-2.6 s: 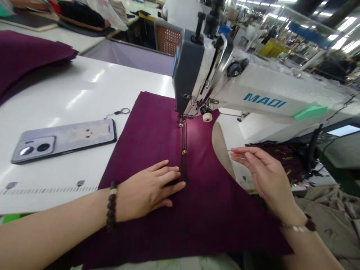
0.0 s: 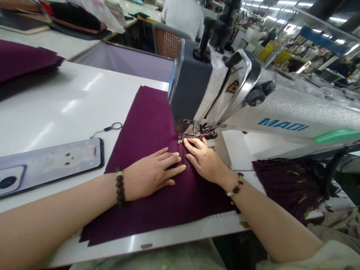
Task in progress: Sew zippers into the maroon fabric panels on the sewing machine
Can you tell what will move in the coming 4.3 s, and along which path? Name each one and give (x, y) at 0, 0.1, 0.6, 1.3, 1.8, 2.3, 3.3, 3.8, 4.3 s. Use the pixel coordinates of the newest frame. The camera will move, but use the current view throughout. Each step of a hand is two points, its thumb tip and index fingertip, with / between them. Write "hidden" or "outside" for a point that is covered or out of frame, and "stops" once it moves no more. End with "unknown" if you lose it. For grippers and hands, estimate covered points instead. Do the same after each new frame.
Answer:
maroon fabric panel with zipper: (172, 161) (172, 160) (170, 158) (171, 154) (170, 155) (171, 152) (170, 142) stops
left hand: (175, 179)/(186, 168) (175, 177)/(185, 167) (175, 177)/(185, 166) (176, 173)/(185, 168) (181, 180)/(187, 166) (180, 179)/(187, 167) (180, 162)/(184, 152) (180, 158)/(184, 149) (177, 157)/(183, 150)
right hand: (188, 154)/(183, 142) (188, 153)/(183, 140) (187, 151)/(182, 140) (187, 149)/(182, 141) (187, 149)/(182, 141) (186, 148)/(182, 141) (188, 139)/(183, 141) stops

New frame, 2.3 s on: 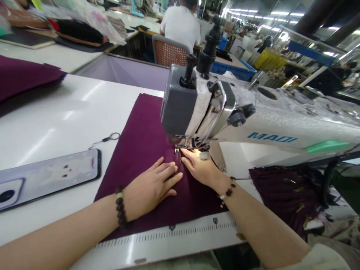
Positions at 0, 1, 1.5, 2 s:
maroon fabric panel with zipper: (168, 161) (167, 151) stops
left hand: (176, 189)/(183, 177) (176, 172)/(181, 161) (176, 168)/(180, 158) (173, 167)/(179, 159)
right hand: (183, 157)/(179, 149) (185, 147)/(181, 149) stops

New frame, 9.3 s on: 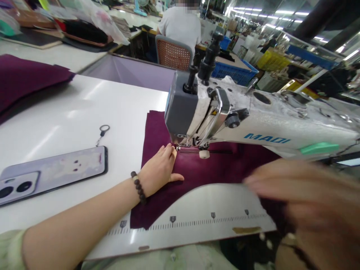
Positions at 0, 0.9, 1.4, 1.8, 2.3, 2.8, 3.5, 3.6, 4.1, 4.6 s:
maroon fabric panel with zipper: (200, 161) (200, 160) (200, 160) (200, 160) (200, 160) (201, 160) (201, 159) (202, 159) (201, 158) (191, 189)
left hand: (184, 179)/(176, 152) (181, 178)/(177, 154) (181, 179)/(176, 154) (182, 179)/(176, 153) (182, 179)/(177, 153) (182, 179)/(176, 153) (182, 174)/(177, 151) (182, 175)/(176, 151) (182, 173)/(179, 146) (162, 154)/(167, 151)
right hand: (252, 186)/(228, 177) (185, 163)/(180, 151) (185, 164)/(182, 151) (185, 163)/(180, 151) (186, 163)/(181, 151) (185, 163)/(181, 150) (184, 160)/(181, 149) (184, 160)/(182, 149) (184, 160)/(183, 148) (199, 190)/(186, 191)

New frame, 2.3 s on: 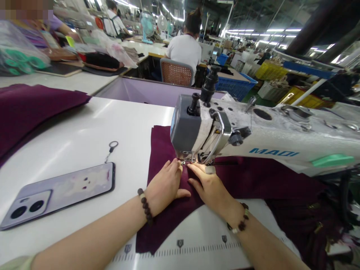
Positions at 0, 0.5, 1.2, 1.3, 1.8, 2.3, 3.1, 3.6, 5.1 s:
maroon fabric panel with zipper: (207, 174) (208, 175) (208, 173) (208, 173) (207, 173) (200, 208) (194, 203) (194, 200) (195, 244)
left hand: (189, 195)/(183, 167) (189, 195)/(182, 167) (189, 190)/(182, 165) (189, 191)/(182, 165) (189, 189)/(185, 160) (168, 169)/(173, 165) (183, 188)/(187, 175) (182, 188)/(186, 178) outside
right hand: (192, 178)/(186, 165) (191, 178)/(186, 165) (190, 175)/(187, 163) (190, 175)/(187, 163) (190, 175)/(189, 162) (208, 209)/(194, 210) (194, 187)/(187, 172) (194, 187)/(187, 172) (193, 192)/(187, 201)

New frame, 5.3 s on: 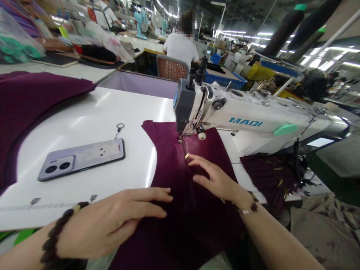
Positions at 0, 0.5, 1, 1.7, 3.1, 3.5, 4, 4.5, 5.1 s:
maroon fabric panel with zipper: (188, 187) (195, 189) (201, 173) (203, 170) (191, 188) (194, 188) (192, 187) (188, 189) (186, 182)
left hand: (143, 213)/(169, 216) (148, 196)/(187, 206) (195, 182)/(200, 176) (190, 208)/(186, 212) (169, 203)/(180, 172) (174, 179)/(168, 183) (175, 183)/(179, 174) (150, 225)/(179, 185) (181, 193)/(179, 168)
right hand: (193, 179)/(188, 166) outside/(192, 197) (206, 217)/(195, 198) (207, 225)/(201, 204) (198, 246)/(180, 213) (199, 248)/(181, 212) (194, 261)/(183, 226) (195, 222)/(182, 211) (192, 169)/(185, 158)

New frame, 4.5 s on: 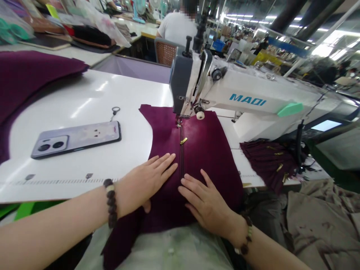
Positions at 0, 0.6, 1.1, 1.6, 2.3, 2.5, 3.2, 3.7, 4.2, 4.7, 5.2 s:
maroon fabric panel with zipper: (184, 171) (183, 164) (183, 160) (183, 160) (183, 158) (183, 157) (182, 155) (182, 153) (183, 151) (183, 150) (183, 147)
left hand: (146, 204)/(175, 167) (177, 174)/(176, 151) (179, 173)/(180, 147) (180, 169)/(180, 151) (180, 162)/(180, 146) (179, 158)/(180, 143) (179, 153)/(180, 138) (178, 144)/(180, 132) (179, 169)/(180, 152) (179, 167)/(182, 151) (178, 161)/(181, 147)
right hand: (191, 201)/(178, 191) (189, 151)/(181, 140) (188, 152)/(180, 144) (187, 153)/(180, 143) (186, 147)/(181, 138) (186, 144)/(181, 135) (183, 139)/(181, 130) (182, 130)/(179, 124) (187, 154)/(182, 141) (187, 151)/(182, 139) (186, 147)/(182, 134)

